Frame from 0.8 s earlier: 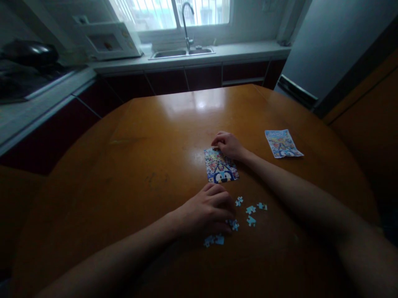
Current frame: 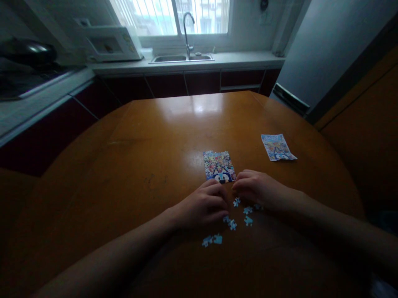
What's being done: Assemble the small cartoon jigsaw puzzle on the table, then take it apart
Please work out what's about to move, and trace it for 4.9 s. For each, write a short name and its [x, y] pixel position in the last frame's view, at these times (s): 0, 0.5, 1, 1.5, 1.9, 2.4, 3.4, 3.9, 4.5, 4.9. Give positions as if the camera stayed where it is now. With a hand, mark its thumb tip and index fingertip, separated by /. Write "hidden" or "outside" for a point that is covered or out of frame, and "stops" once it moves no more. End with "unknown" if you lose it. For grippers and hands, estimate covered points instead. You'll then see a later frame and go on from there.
small light blue jigsaw piece: [236, 202] [236, 204] [235, 185] [215, 148] stops
left hand: [227, 214]/[227, 214] [226, 210]/[227, 212] [217, 188]/[219, 192] [211, 179]/[214, 167] stops
right hand: [239, 194]/[235, 197] [241, 201]/[238, 206] [238, 187]/[239, 188] [217, 148]/[216, 149] [217, 150]/[215, 152] [217, 150]/[215, 153] [221, 148]/[216, 152] stops

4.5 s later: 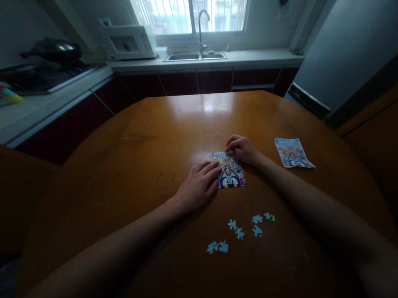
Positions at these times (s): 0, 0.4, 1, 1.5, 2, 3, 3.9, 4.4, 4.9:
small light blue jigsaw piece: [239, 233] [239, 233] [239, 233] [239, 233] [238, 235] [211, 167] [212, 165] [230, 149] [229, 151]
left hand: [217, 181]/[223, 169] [218, 181]/[223, 169] [218, 182]/[225, 167] [238, 241]/[249, 232] [237, 239]/[241, 233] [212, 167]/[209, 168] [212, 167]/[210, 166] [217, 178]/[224, 171] [218, 181]/[224, 171]
right hand: [233, 149]/[227, 154] [231, 150]/[225, 154] [232, 149]/[225, 153] [239, 140]/[232, 140] [239, 140]/[231, 141] [225, 155]/[221, 154] [213, 168]/[213, 168] [231, 148]/[229, 148] [230, 151]/[228, 152]

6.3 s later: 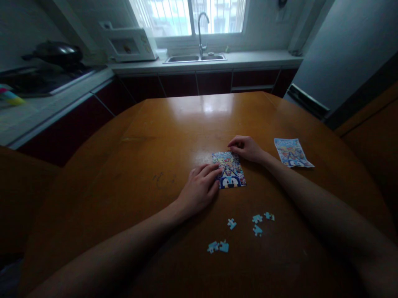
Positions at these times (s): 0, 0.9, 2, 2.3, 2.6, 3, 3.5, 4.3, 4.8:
right hand: [232, 148]/[229, 149] [233, 149]/[227, 154] [229, 148]/[226, 143] [230, 145]/[227, 141] [229, 146]/[226, 143] [233, 142]/[229, 142] [231, 144]/[229, 146] [274, 208]/[273, 212] [273, 216]/[272, 217]

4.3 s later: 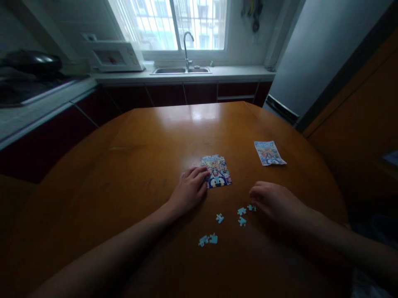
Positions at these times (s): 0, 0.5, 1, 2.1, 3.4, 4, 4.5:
light blue jigsaw corner piece: [252, 208] [251, 207] [235, 165] [221, 154] stops
right hand: [256, 201]/[255, 205] [256, 209]/[255, 210] [237, 166]/[237, 168] [222, 155]/[221, 157] [228, 152]/[222, 155] [225, 154]/[218, 157] [226, 155]/[216, 158]

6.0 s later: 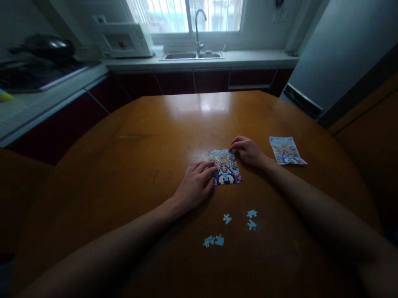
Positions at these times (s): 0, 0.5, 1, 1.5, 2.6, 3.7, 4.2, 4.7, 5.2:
light blue jigsaw corner piece: [219, 241] [219, 241] [219, 241] [219, 241] hidden [211, 147] stops
left hand: [213, 178]/[220, 169] [213, 177]/[220, 169] [214, 179]/[219, 170] [210, 174]/[215, 163] [211, 175]/[217, 168] stops
right hand: [237, 149]/[229, 154] [235, 147]/[227, 151] [234, 147]/[228, 150] [224, 195]/[222, 200] [221, 254]/[217, 247] [210, 146]/[211, 147] [211, 148]/[210, 149] stops

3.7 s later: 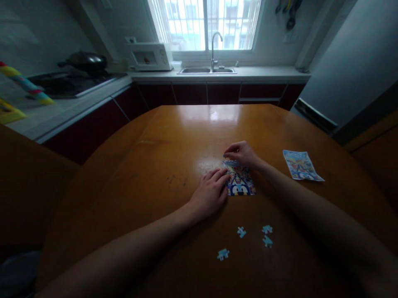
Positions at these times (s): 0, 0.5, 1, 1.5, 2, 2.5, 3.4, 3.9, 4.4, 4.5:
right hand: [225, 155]/[225, 156] [225, 157]/[223, 158] [225, 157]/[223, 159] [225, 158]/[224, 160] [227, 157]/[223, 159] [228, 155]/[223, 159] [230, 156]/[223, 160] [231, 156]/[225, 161] [238, 150]/[230, 150] [238, 150]/[230, 151]

